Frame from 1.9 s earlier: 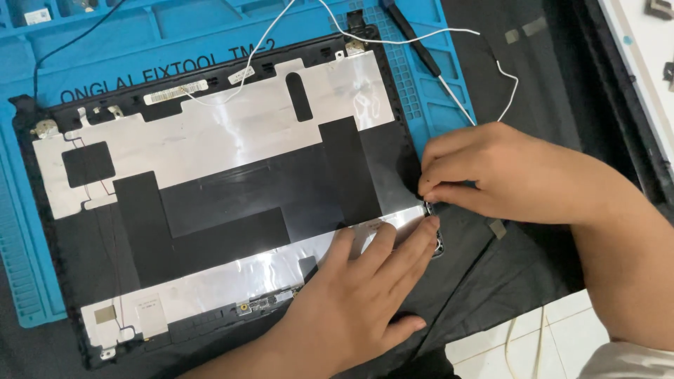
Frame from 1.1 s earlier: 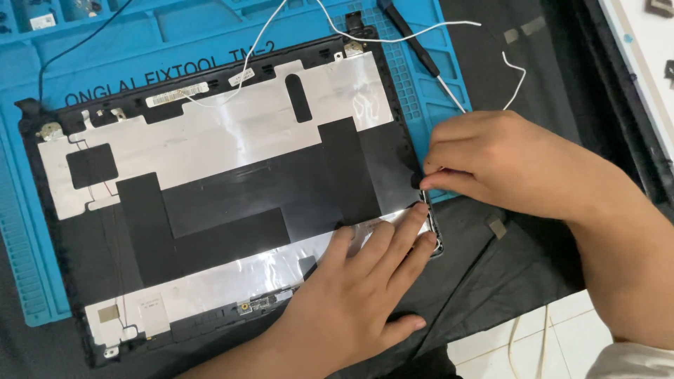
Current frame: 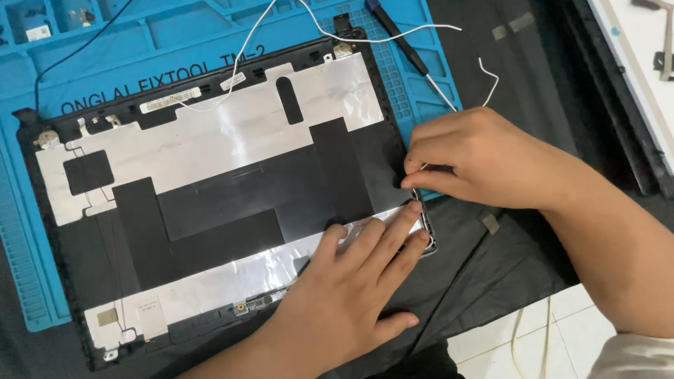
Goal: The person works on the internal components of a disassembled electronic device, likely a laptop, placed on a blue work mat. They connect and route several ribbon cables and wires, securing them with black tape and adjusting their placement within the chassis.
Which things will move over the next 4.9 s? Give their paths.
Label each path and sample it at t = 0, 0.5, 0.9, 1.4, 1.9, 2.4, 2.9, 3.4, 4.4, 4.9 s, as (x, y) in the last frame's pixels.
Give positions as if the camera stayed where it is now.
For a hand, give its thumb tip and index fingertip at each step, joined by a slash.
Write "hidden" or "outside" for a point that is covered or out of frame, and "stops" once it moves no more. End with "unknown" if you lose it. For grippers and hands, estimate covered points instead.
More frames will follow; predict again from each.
thin white antenna wire: (444, 26) (449, 28) (454, 30) (451, 23) (451, 27) (453, 20) (453, 18) (448, 19) (450, 30) (459, 27)
left hand: (415, 324)/(416, 232) (402, 339)/(411, 241) (408, 326)/(410, 243) (411, 305)/(423, 228) stops
right hand: (407, 188)/(419, 175) (410, 180)/(416, 169) (421, 173)/(421, 162) (416, 171)/(415, 160) (426, 165)/(425, 157) (415, 159)/(416, 148) (411, 160)/(419, 149) (408, 160)/(407, 149) (400, 149)/(400, 139) (424, 148)/(418, 136)

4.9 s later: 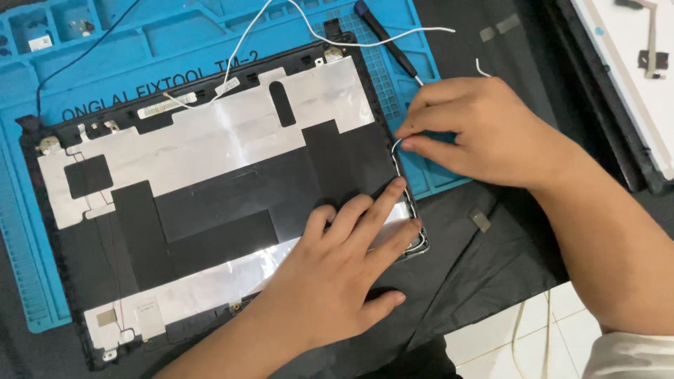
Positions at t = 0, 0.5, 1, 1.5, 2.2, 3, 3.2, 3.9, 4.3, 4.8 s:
thin white antenna wire: (438, 28) (428, 30) (406, 13) (406, 24) (422, 34) (415, 21) (414, 20) (408, 23) (409, 19) (414, 22)
right hand: (411, 146)/(404, 134) (392, 146)/(393, 135) (392, 143)/(392, 139) (387, 140)/(378, 121) (395, 137)/(390, 124) (393, 129)/(395, 116) (392, 128)/(394, 114) (393, 122)/(389, 113) (393, 116)/(392, 105) (396, 120)/(393, 106)

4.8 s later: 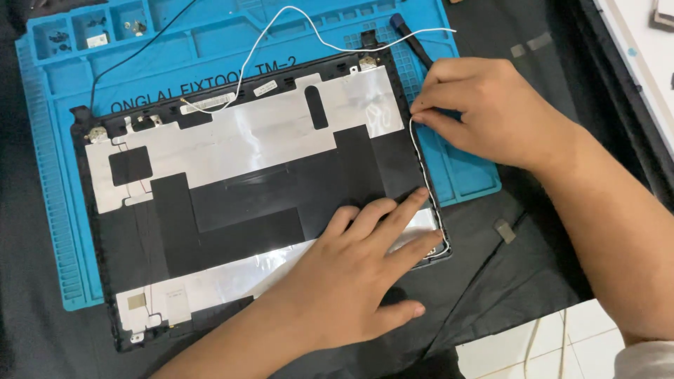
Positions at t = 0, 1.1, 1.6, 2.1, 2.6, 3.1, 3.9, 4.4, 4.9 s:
thin white antenna wire: (440, 28) (451, 15) (454, 32) (455, 30) (463, 15) (460, 19) (446, 4) (432, 9) (429, 13)
left hand: (419, 314)/(435, 238) (421, 251)/(432, 176) (421, 248)/(431, 175) (420, 248)/(430, 174) (417, 249)/(427, 173) (419, 249)/(426, 176) (420, 255)/(428, 181) stops
right hand: (420, 122)/(417, 108) (411, 114)/(408, 105) (402, 110)/(408, 99) (408, 103)/(412, 92) (414, 109)/(416, 97) (407, 100)/(408, 91) (408, 100)/(413, 91) stops

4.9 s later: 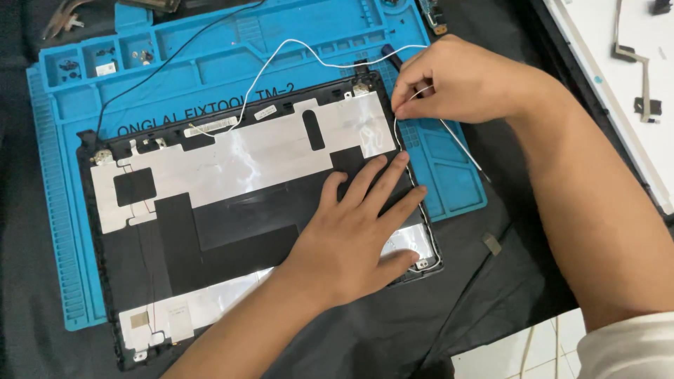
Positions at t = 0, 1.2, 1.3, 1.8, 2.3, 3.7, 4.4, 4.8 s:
thin white antenna wire: (415, 45) (415, 41) (416, 41) (422, 38) (423, 44) (383, 61) (381, 50) (376, 53)
left hand: (413, 259)/(419, 190) (415, 260)/(419, 191) (412, 259)/(418, 190) (409, 262)/(418, 193) (407, 256)/(416, 189) (406, 214)/(404, 147) stops
right hand: (402, 117)/(401, 108) (396, 105)/(394, 96) (396, 102)/(394, 94) (392, 99)/(397, 94) (392, 102)/(398, 97) (389, 100)/(390, 91) (384, 95)/(388, 87) (380, 96)/(383, 88)

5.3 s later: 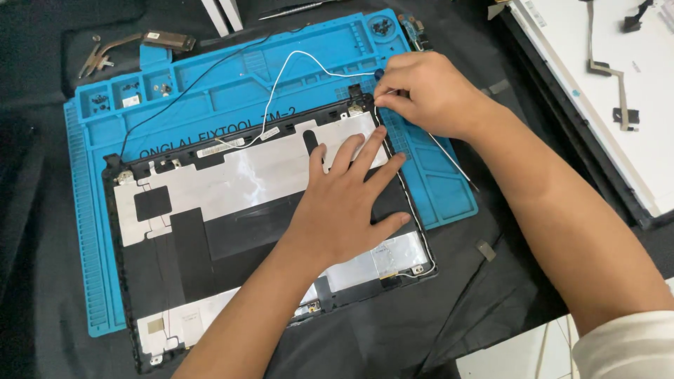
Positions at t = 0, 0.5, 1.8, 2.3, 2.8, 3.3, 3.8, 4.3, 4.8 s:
thin white antenna wire: (370, 74) (369, 73) (368, 74) (356, 67) (352, 70) (357, 65) (367, 38) (371, 45) (374, 49)
left hand: (404, 220)/(400, 157) (405, 221)/(399, 157) (406, 222)/(401, 158) (407, 221)/(400, 157) (404, 222)/(397, 157) (403, 221)/(396, 156) (369, 175)/(357, 118) (356, 80)/(357, 49) (371, 109)/(356, 31)
right hand: (380, 105)/(381, 97) (377, 102)/(380, 96) (377, 100)/(378, 95) (378, 94)/(388, 89) (376, 91)/(381, 84) (391, 118)/(392, 103) (385, 99)/(386, 101) (373, 107)/(368, 107) (380, 96)/(358, 77)

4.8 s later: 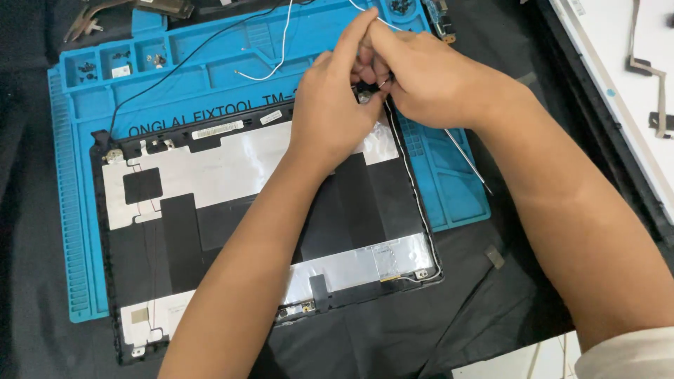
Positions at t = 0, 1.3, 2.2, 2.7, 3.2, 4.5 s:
thin white antenna wire: (391, 27) (359, 41) (360, 42) (359, 42) (369, 42) (338, 43)
left hand: (383, 94)/(373, 6) (364, 82)/(358, 3) (368, 91)/(372, 87) (369, 93)/(374, 92) (370, 99)/(376, 91) (352, 79)/(354, 71)
right hand: (393, 81)/(371, 59) (392, 79)/(401, 54) (385, 82)/(402, 65) (386, 82)/(402, 64) (386, 79)/(400, 64) (387, 86)/(400, 72)

